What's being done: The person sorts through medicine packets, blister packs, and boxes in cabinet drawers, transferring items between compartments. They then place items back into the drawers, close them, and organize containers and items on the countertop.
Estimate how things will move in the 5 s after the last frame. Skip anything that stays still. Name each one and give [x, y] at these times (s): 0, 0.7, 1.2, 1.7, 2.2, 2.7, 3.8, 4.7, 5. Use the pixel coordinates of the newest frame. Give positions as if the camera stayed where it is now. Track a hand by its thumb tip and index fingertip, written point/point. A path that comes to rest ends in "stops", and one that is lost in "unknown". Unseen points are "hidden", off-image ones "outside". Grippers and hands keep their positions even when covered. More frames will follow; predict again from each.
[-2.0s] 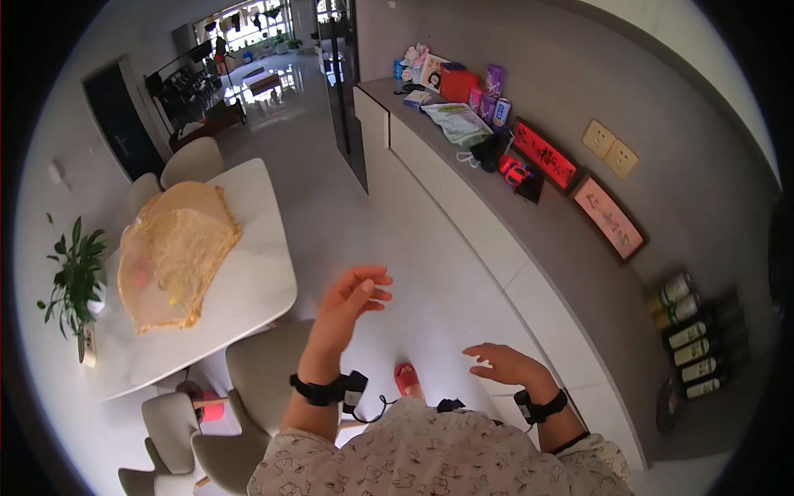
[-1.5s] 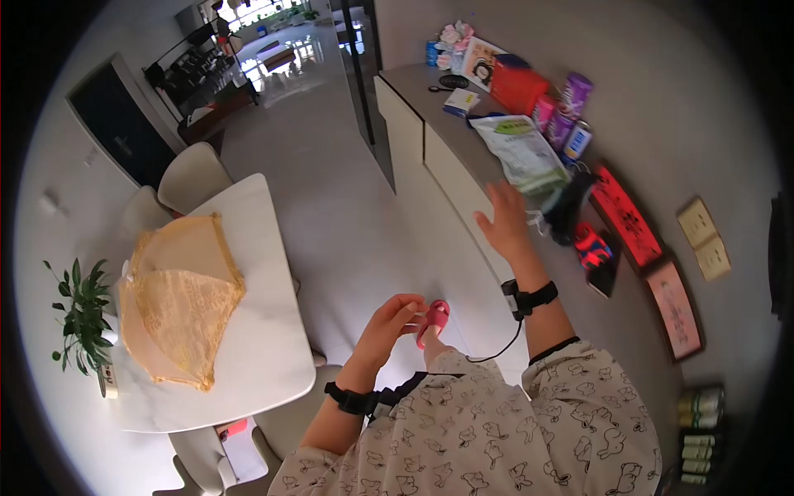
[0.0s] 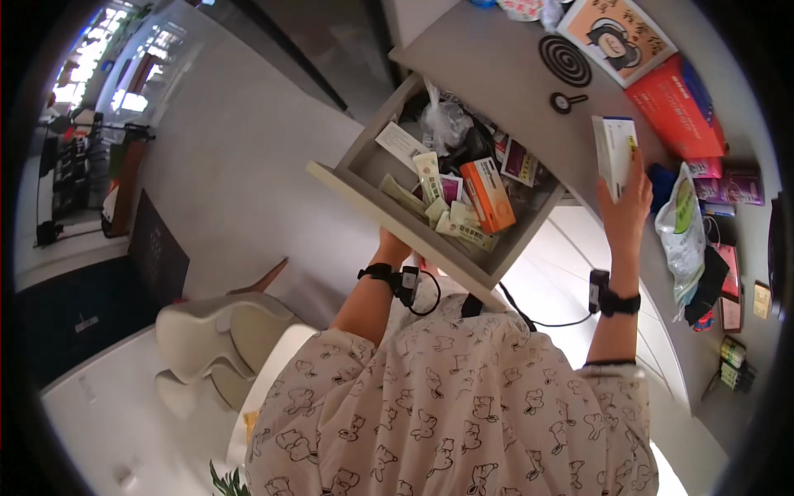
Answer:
grey drawer of medicines: [440, 192] [425, 204] [450, 194] [429, 202] [429, 202] [429, 202] [490, 217] [496, 210] [494, 206]
white medicine box with yellow label: [615, 151] [457, 134] [460, 126] [460, 126] hidden hidden hidden hidden hidden
large green and white medicine pouch: [682, 236] [682, 236] [682, 236] [719, 256] [484, 209] [477, 159] [529, 180] stops
blue and white card: hidden hidden hidden [701, 249] [701, 249] [701, 249] [705, 248] [699, 324] [706, 328]
left hand: [384, 202]/[405, 196] [375, 218]/[403, 213] [369, 228]/[381, 225] [255, 201]/[265, 180] [453, 201]/[463, 187] [477, 186]/[473, 163] [493, 304]/[506, 266] [490, 287]/[499, 255] [489, 282]/[496, 253]
right hand: [604, 182]/[639, 148] [472, 163]/[470, 120] [632, 224]/[650, 200] [730, 279]/[737, 278] [550, 200]/[560, 169] [487, 215]/[498, 175] [700, 264]/[707, 249] [693, 325]/[691, 313] [694, 331]/[698, 315]

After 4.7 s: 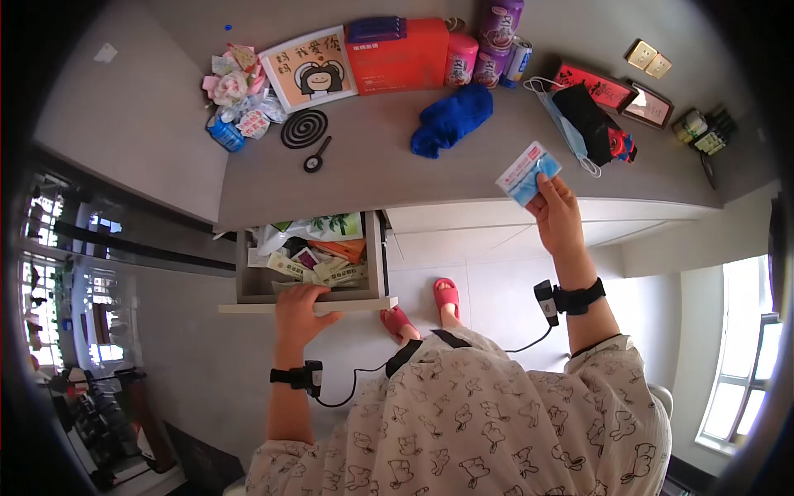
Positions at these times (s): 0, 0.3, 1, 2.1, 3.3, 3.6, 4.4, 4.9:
grey drawer of medicines: [310, 267] [306, 266] [301, 268] [310, 252] [310, 252] [310, 252] [308, 245] [311, 272]
blue and white card: [528, 172] [521, 171] [402, 169] [321, 143] stops
roll of black garbage bags: [587, 120] [587, 120] [587, 120] [571, 125] [634, 223] [569, 243] [505, 307] [488, 305]
grey drawer of household odds and ends: [462, 216] [462, 216] [462, 216] [462, 216] [486, 276] [490, 285] [483, 269] [483, 269]
left hand: [339, 315]/[324, 292] [339, 312]/[324, 292] [339, 304]/[324, 282] [388, 260]/[381, 232] [423, 312]/[427, 307] [439, 357]/[442, 347] [310, 257]/[333, 245] [311, 302]/[337, 278]
right hand: [544, 176]/[530, 170] [533, 183]/[522, 167] [420, 171]/[412, 164] [589, 149]/[598, 132] [613, 242]/[610, 232] [572, 280]/[572, 250] [536, 326]/[517, 294] [517, 318]/[494, 287]

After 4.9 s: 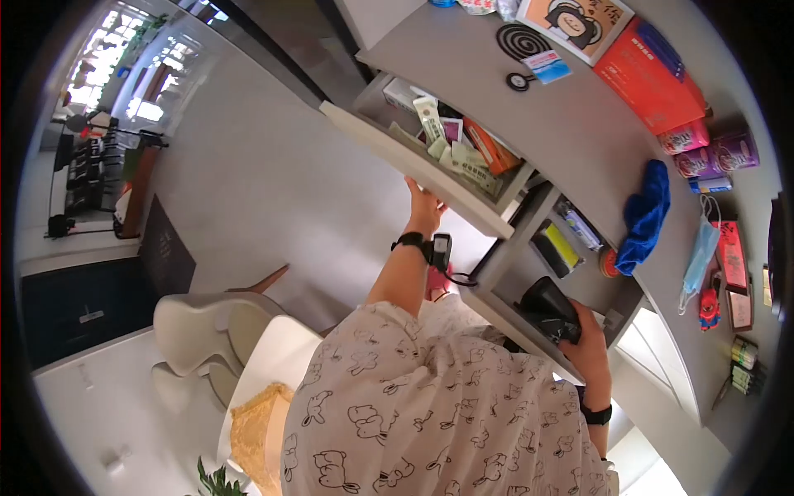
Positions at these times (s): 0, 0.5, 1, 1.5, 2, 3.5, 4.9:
grey drawer of medicines: [434, 151] [406, 185] [407, 195] [415, 187] [415, 188] [420, 152] [420, 152]
roll of black garbage bags: [551, 310] [546, 291] [526, 293] [526, 293] [526, 293] [522, 348] [530, 290]
red and blue toy car: [710, 309] [710, 309] [710, 309] [710, 309] [710, 309] [710, 309] [687, 334]
left hand: [405, 175]/[440, 176] [390, 218]/[400, 215] [369, 226]/[405, 228] [374, 227]/[405, 233] [373, 230]/[406, 234] [450, 217]/[466, 207] [506, 331]/[526, 316]
right hand: [565, 341]/[573, 302] [560, 324]/[563, 285] [466, 161]/[443, 135] [416, 180]/[395, 170] [411, 166]/[398, 160] outside/[489, 481] [684, 340]/[693, 333]

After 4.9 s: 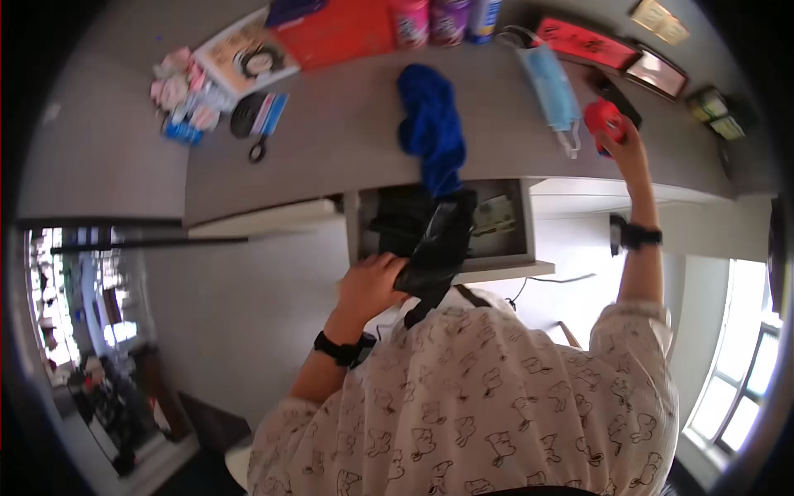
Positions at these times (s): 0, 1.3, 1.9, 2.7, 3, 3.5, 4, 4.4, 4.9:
blue cloth: [431, 126] [431, 126] [425, 124] [472, 92] [472, 92] [470, 83] [399, 111] [461, 90] [464, 91]
roll of black garbage bags: [428, 238] [428, 218] [426, 221] [424, 209] [430, 211] [420, 198] stops
grey drawer of household odds and ends: [447, 233] [447, 233] [426, 219] [428, 207] [432, 207] [421, 203] [426, 195] stops
left hand: [403, 289]/[406, 264] [415, 286]/[411, 257] [415, 295]/[413, 264] [403, 233]/[383, 219] [403, 243]/[386, 210] [391, 210]/[377, 161] [298, 112]/[277, 70] [390, 38]/[375, 4] [427, 152]/[409, 117]
right hand: [598, 131]/[606, 116] [460, 277]/[448, 233] [425, 139]/[420, 100] [489, 88]/[500, 61] [488, 216]/[481, 202] [460, 107]/[465, 70] [411, 124]/[407, 89] [476, 92]/[471, 66] outside

